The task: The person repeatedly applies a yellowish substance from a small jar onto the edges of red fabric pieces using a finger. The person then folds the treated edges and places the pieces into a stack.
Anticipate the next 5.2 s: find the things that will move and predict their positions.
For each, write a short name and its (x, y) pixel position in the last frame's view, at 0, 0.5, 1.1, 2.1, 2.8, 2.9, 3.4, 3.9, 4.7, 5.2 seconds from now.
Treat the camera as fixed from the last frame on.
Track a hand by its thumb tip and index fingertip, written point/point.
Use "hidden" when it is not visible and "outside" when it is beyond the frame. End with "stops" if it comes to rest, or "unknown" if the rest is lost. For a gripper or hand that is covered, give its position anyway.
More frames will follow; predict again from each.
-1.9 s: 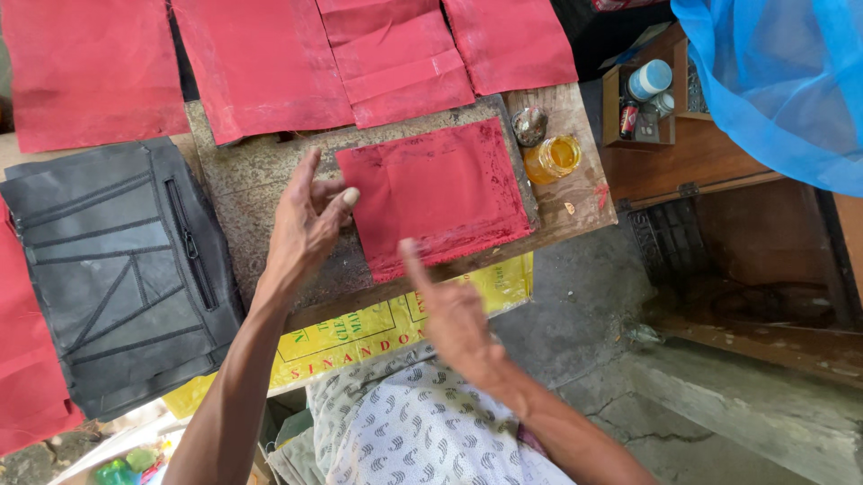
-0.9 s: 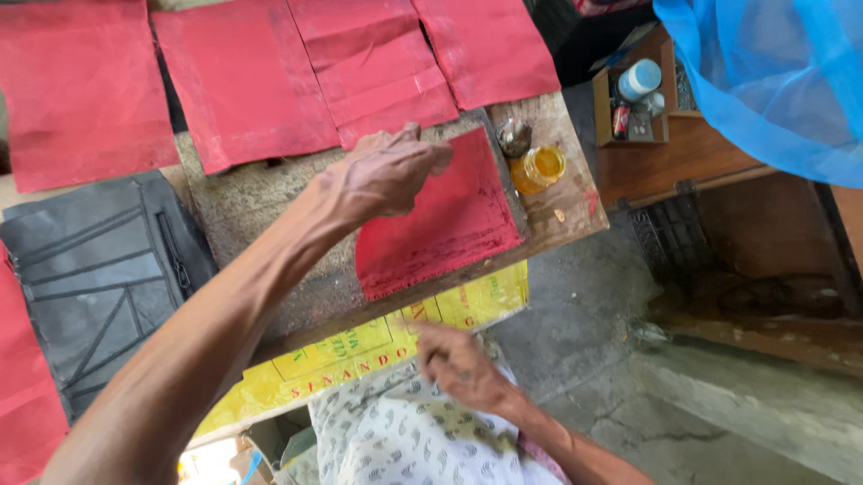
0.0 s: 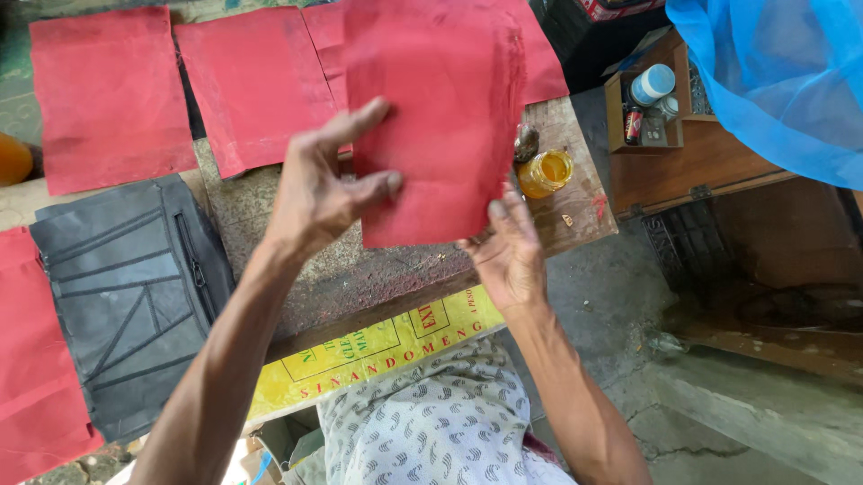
red fabric piece with stitched pattern: (431, 121) (438, 193) (431, 195) (427, 195) (432, 192) (432, 190) (431, 193) (433, 183) (436, 196) (447, 228)
left hand: (403, 182)/(389, 98) (412, 249)/(394, 181) (408, 253)/(388, 188) (407, 252)/(388, 189) (410, 222)/(393, 187) (407, 213)/(391, 183) (395, 198)/(367, 157) (407, 153)/(339, 104) (399, 147)/(342, 80) (407, 257)/(412, 180)
right hand: (505, 207)/(504, 175) (512, 237)/(554, 203) (579, 201)/(562, 166) (503, 309)/(495, 246) (467, 310)/(453, 249) (450, 319)/(426, 258) (485, 314)/(469, 250) (459, 324)/(411, 271) (499, 299)/(474, 241) (511, 256)/(582, 171)

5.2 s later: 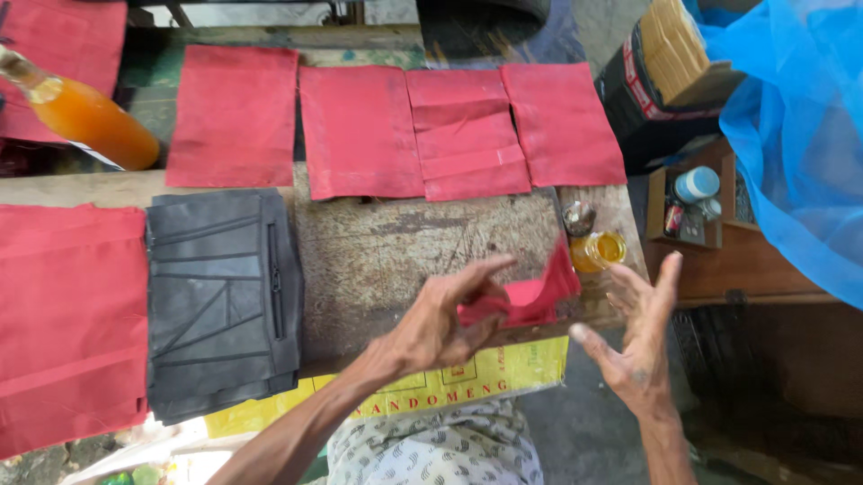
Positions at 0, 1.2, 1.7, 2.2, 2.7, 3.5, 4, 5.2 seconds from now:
red fabric piece with stitched pattern: (533, 296) outside outside outside outside outside stops
left hand: (491, 317)/(510, 250) outside outside outside outside outside outside (76, 276)/(69, 279)
right hand: (581, 332)/(659, 263) outside outside outside outside outside outside (395, 295)/(409, 247)

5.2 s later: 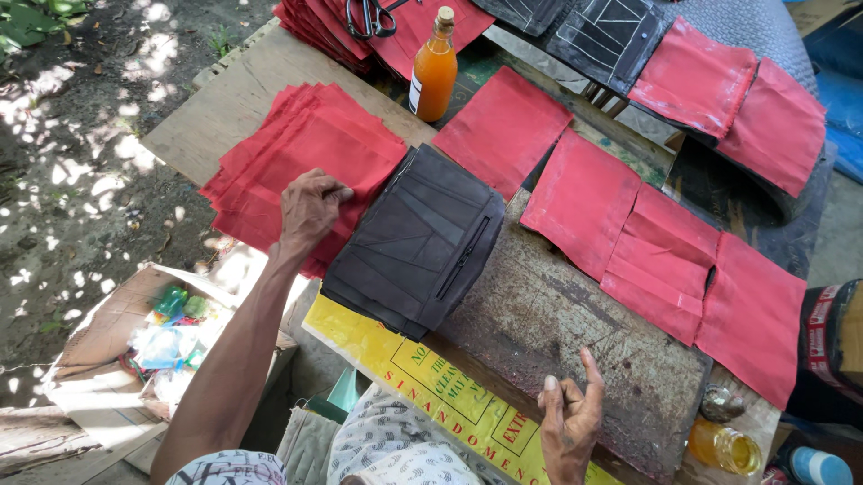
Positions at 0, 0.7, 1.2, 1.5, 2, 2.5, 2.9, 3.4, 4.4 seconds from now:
red fabric piece with crease bands: (317, 162) (327, 168) (357, 171) (553, 314) (564, 345) (611, 368) (745, 363) (678, 369) (686, 371)
left hand: (349, 193)/(343, 191) (334, 179)/(332, 182) (367, 146)/(373, 156) (572, 307)/(558, 307) (514, 461)/(514, 456) (568, 394)/(576, 346) (659, 395)/(686, 337) (621, 394)/(642, 341) (611, 394)/(640, 349)
right hand: (550, 381)/(586, 352) (550, 383)/(581, 353) (563, 389)/(601, 355) (628, 397)/(609, 354) (593, 421)/(630, 389) (651, 451)/(688, 426) (749, 466)/(845, 477) (683, 449)/(759, 462) (774, 483)/(762, 440)

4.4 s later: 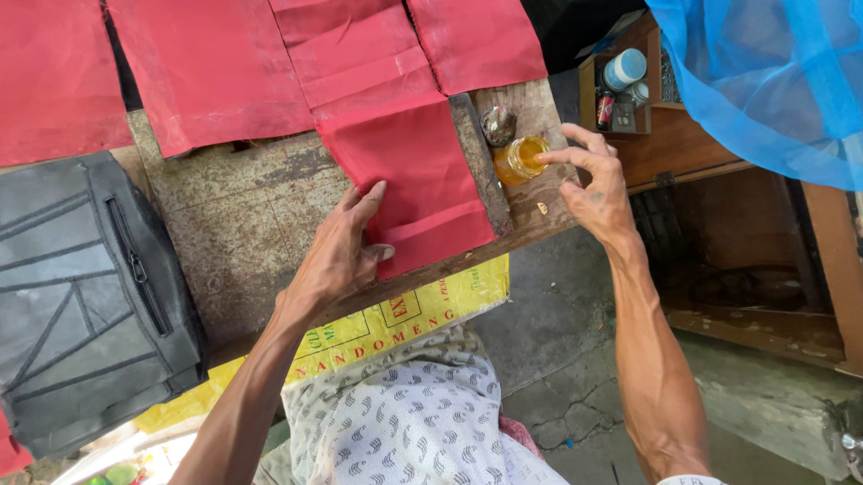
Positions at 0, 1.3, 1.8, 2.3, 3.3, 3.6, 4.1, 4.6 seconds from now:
red fabric piece with crease bands: (414, 186) (418, 190) (417, 191) (424, 192) (432, 185) (423, 205) (361, 113) (353, 199)
left hand: (388, 256)/(380, 183) (378, 237)/(374, 178) (383, 230)/(371, 174) (397, 185)/(383, 152) (381, 119)/(415, 110) (382, 168)/(439, 141) (330, 176)/(293, 104) (307, 256)/(290, 211)
right hand: (568, 188)/(540, 160) (487, 301)/(490, 235) (491, 290)/(493, 230) (487, 302)/(473, 239) (438, 325)/(405, 260) (489, 286)/(530, 226) (511, 211)/(477, 183) (465, 211)/(495, 174)

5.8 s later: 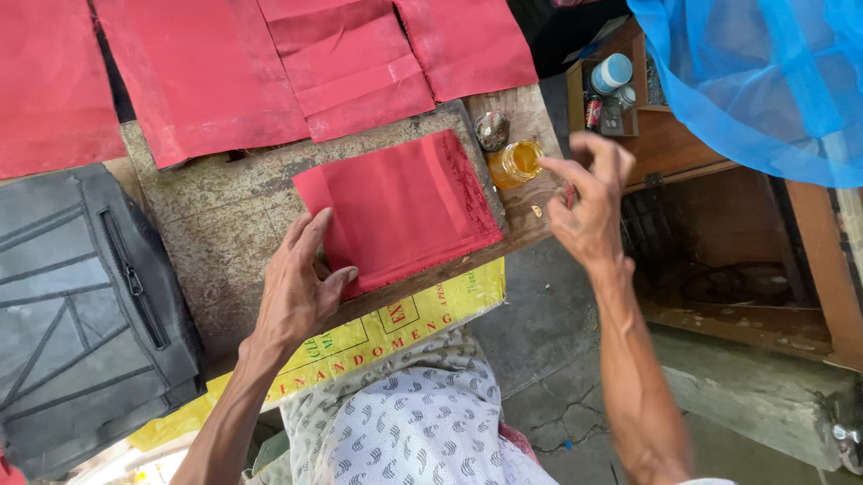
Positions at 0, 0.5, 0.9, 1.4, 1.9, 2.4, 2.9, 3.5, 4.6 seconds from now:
left hand: (351, 275)/(327, 210) (340, 278)/(328, 209) (339, 277)/(327, 205) (338, 273)/(320, 195) (332, 260)/(311, 200) (330, 252)/(312, 199) (322, 249)/(313, 203) (344, 205)/(313, 173) (364, 186)/(388, 175)
right hand: (566, 200)/(547, 168) (563, 188)/(537, 166) (545, 236)/(535, 214) (465, 298)/(466, 228) (481, 290)/(485, 223) (422, 321)/(388, 258) (485, 282)/(471, 221) (450, 324)/(420, 263) (399, 336)/(351, 276)

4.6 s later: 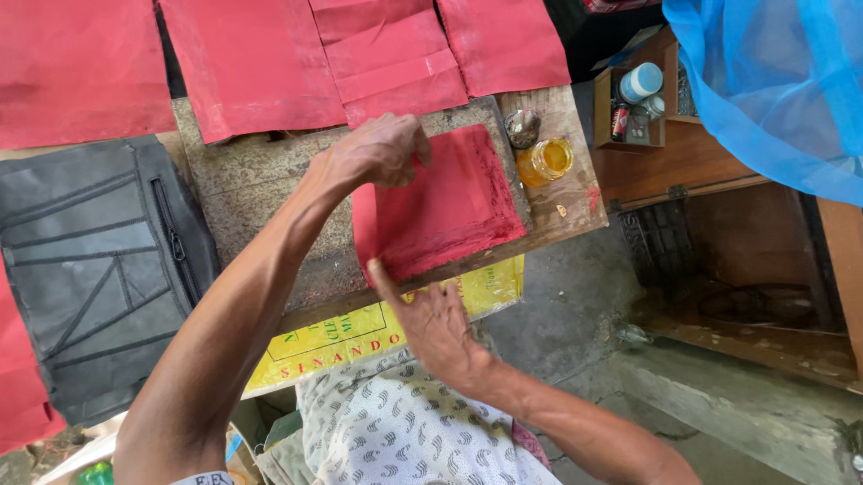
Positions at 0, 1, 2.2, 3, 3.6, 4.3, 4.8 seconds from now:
red fabric piece with crease bands: (442, 205) (459, 148) (440, 181) (442, 189) (438, 184) stops
left hand: (398, 175)/(422, 166) (441, 175)/(405, 86) (415, 238)/(391, 168) (410, 242)/(398, 171) (408, 245)/(393, 164) (401, 218)/(389, 169) (400, 213)/(386, 167)
right hand: (421, 324)/(380, 262) (554, 211)/(518, 181) (563, 217)/(591, 192) (606, 192)/(579, 166) (502, 308)/(505, 239) (465, 307)/(451, 247) (442, 313)/(412, 248)

